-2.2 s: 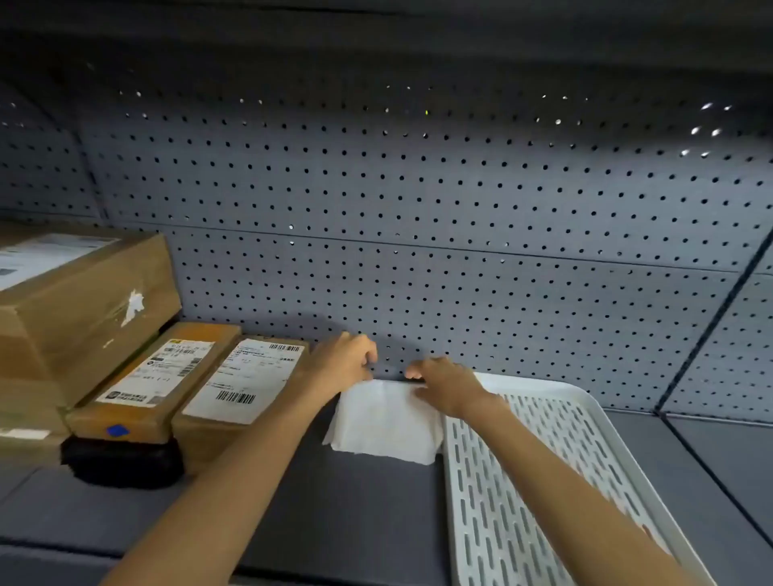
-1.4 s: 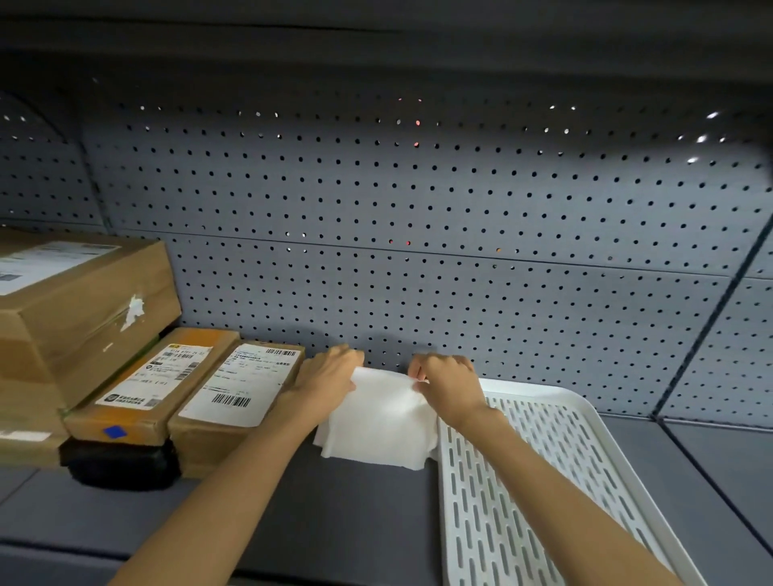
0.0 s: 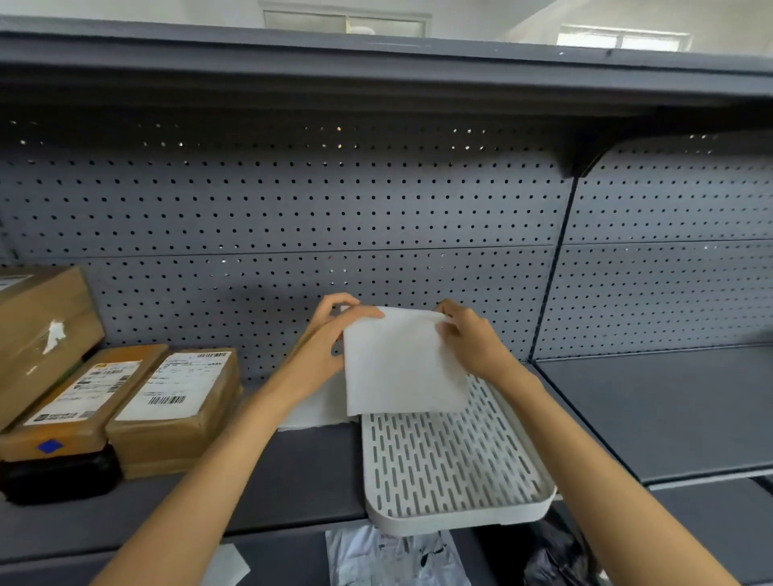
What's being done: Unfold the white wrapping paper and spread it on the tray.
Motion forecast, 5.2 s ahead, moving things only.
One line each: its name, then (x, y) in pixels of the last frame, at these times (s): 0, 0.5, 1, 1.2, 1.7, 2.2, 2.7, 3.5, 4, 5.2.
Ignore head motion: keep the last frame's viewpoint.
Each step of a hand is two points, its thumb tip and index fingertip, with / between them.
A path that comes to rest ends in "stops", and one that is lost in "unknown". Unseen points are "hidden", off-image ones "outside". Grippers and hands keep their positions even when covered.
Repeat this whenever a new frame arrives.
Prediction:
white wrapping paper sheet: (403, 361) (460, 322) (475, 357) (523, 381) (451, 387) (449, 398) (442, 404) (491, 412) (513, 413) (481, 374)
left hand: (359, 356)/(383, 327) (413, 288)/(418, 313) (416, 291)/(401, 272) (493, 299)/(478, 269) (469, 288)/(464, 262) (443, 283)/(450, 266) (434, 285)/(451, 269) (442, 270)/(456, 252) (502, 314)/(472, 249) (451, 258)/(377, 283)
right hand: (447, 322)/(437, 327) (506, 270)/(474, 288) (500, 288)/(491, 292) (484, 283)/(480, 284) (468, 277)/(457, 299) (458, 290)/(449, 293) (451, 295)/(442, 300) (498, 293)/(482, 281) (489, 276)/(484, 287) (531, 246)/(552, 244)

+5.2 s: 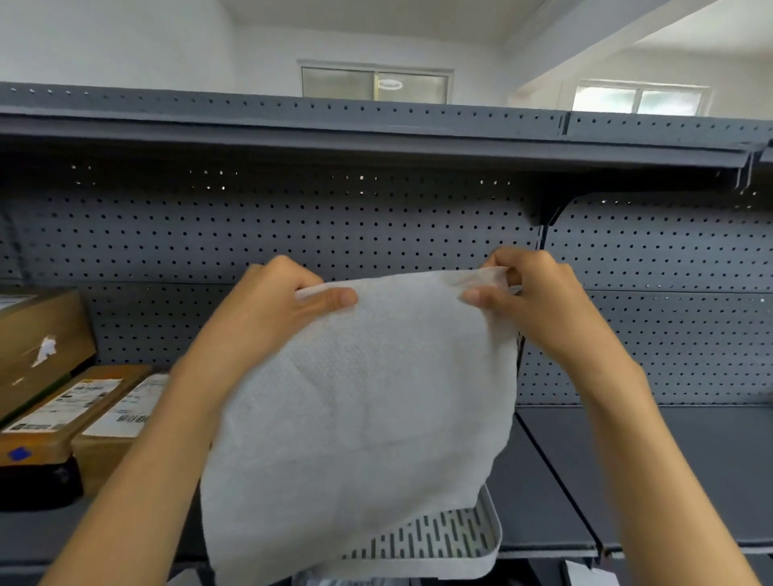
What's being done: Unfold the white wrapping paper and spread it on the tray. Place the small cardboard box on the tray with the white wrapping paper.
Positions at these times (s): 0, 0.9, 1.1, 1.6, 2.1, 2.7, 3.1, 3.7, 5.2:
white wrapping paper sheet: (362, 411) (396, 466) (401, 460) (406, 474) (394, 495) (389, 493) (391, 476) stops
small cardboard box with white label: (121, 429) (121, 429) (121, 429) (121, 429) (121, 429) (121, 429) (121, 429) (121, 429) (168, 373)
left hand: (364, 299)/(303, 318) (381, 393)/(345, 392) (383, 386)/(349, 385) (378, 397)/(388, 380) (394, 448)/(386, 419) (387, 439)/(377, 409) (342, 405)/(353, 401) (132, 380)/(150, 368) (145, 375)/(144, 342)
right hand: (456, 289)/(479, 288) (449, 386)/(462, 397) (454, 378)/(468, 386) (446, 386)/(433, 363) (395, 441)/(400, 413) (396, 439)/(402, 411) (386, 400)/(379, 411) (186, 357)/(191, 379) (175, 378)/(220, 338)

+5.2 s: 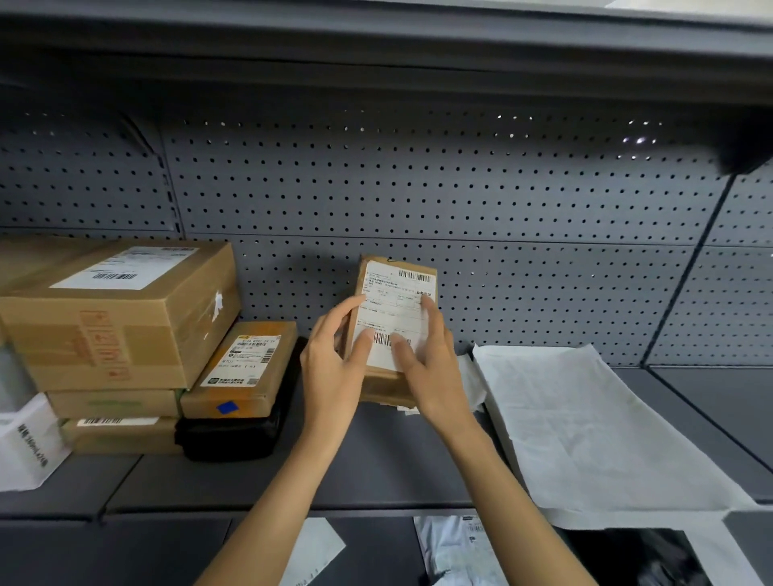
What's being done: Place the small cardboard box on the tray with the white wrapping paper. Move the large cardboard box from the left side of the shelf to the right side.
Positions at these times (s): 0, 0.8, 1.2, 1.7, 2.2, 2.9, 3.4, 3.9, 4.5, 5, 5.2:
small cardboard box with white label: (393, 329) (419, 296) (444, 308) (507, 307) (601, 341) (557, 398) (557, 398) (556, 390) stops
large cardboard box with red print: (127, 312) (127, 312) (127, 312) (127, 312) (127, 312) (127, 312) (127, 312) (127, 312) (127, 312) (127, 312) (164, 317)
left hand: (363, 331)/(362, 297) (445, 332)/(393, 262) (474, 343)/(417, 285) (564, 335)/(499, 283) (627, 330)/(602, 316) (598, 385)/(570, 371) (579, 365)/(546, 334) (387, 335)/(392, 334) (235, 369)/(248, 343) (61, 306)/outside (39, 302)/outside
right hand: (396, 334)/(424, 294) (470, 292)/(466, 267) (508, 289)/(443, 294) (588, 289)/(524, 286) (657, 331)/(652, 301) (595, 382)/(576, 357) (589, 369)/(572, 352) (455, 301)/(452, 336) (254, 353)/(258, 336) (151, 307)/(179, 266) (122, 303)/(159, 261)

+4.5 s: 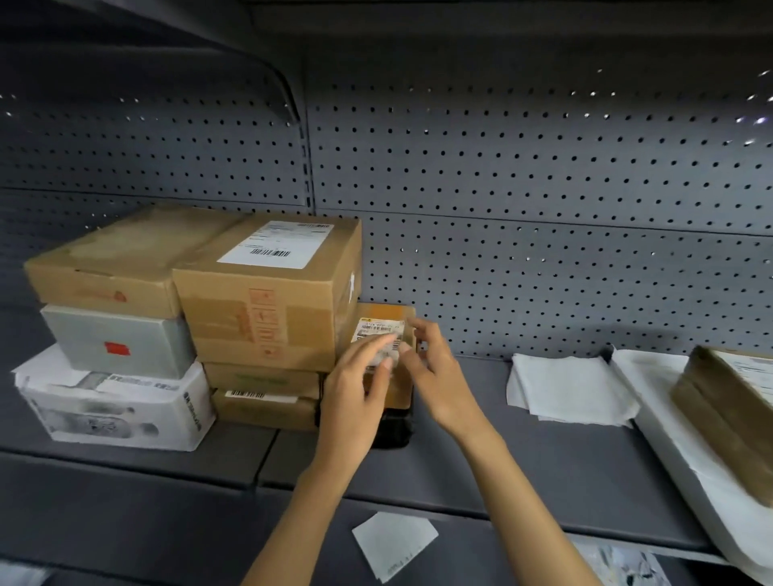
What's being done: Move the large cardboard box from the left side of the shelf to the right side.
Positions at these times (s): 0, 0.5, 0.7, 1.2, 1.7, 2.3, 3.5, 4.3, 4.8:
large cardboard box with red print: (275, 288) (275, 288) (272, 293) (300, 260) (384, 262) (703, 304) outside outside outside
left hand: (384, 358)/(396, 332) (244, 284)/(179, 244) (224, 278)/(146, 243) (196, 274)/(171, 223) (296, 272)/(271, 214) (760, 325)/(709, 234) outside outside outside
right hand: (401, 343)/(401, 324) (324, 290)/(342, 246) (300, 284)/(325, 240) (334, 260)/(345, 226) (448, 238)/(458, 200) outside unknown

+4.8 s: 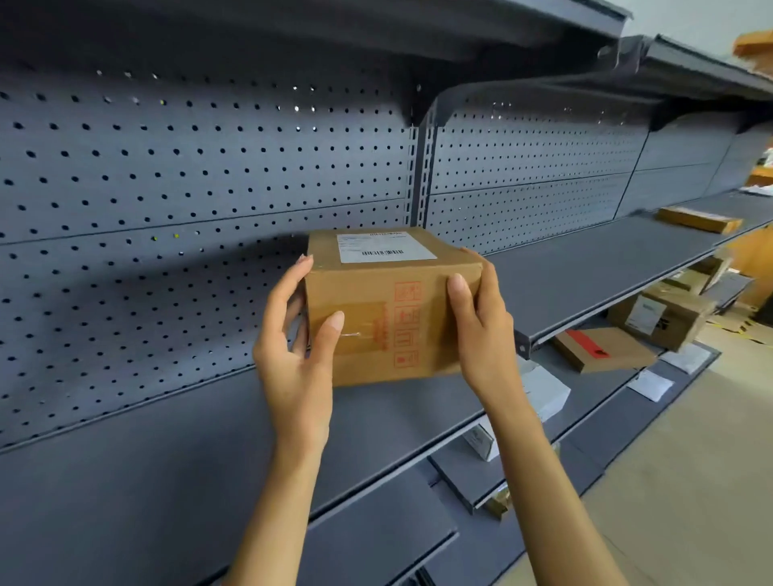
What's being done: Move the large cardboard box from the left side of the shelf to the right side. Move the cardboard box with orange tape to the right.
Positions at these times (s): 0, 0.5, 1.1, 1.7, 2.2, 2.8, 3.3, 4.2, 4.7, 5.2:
large cardboard box with red print: (389, 306) (392, 323) (386, 339) (371, 332) stops
left hand: (338, 315)/(306, 263) (369, 344)/(349, 293) (371, 368)/(375, 330) (300, 395)/(312, 370) outside unknown
right hand: (458, 274)/(454, 262) (453, 297)/(451, 274) (447, 325)/(440, 318) (403, 344)/(380, 342) outside unknown

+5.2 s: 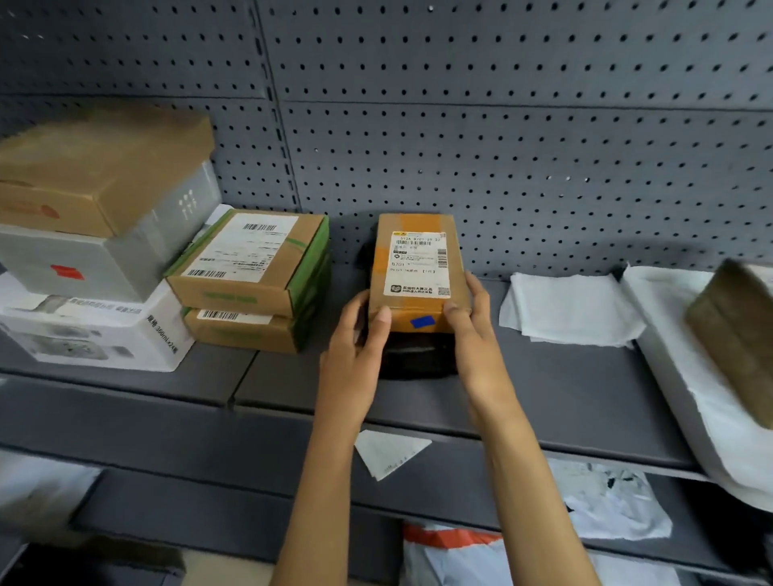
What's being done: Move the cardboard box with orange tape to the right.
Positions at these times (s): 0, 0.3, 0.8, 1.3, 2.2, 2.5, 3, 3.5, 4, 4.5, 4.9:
orange-taped cardboard box with black parcel: (417, 271) (494, 242) outside hidden outside outside outside outside outside outside hidden
left hand: (393, 303)/(381, 281) (458, 284)/(443, 253) outside unknown
right hand: (452, 302)/(462, 265) (534, 287)/(547, 246) outside unknown

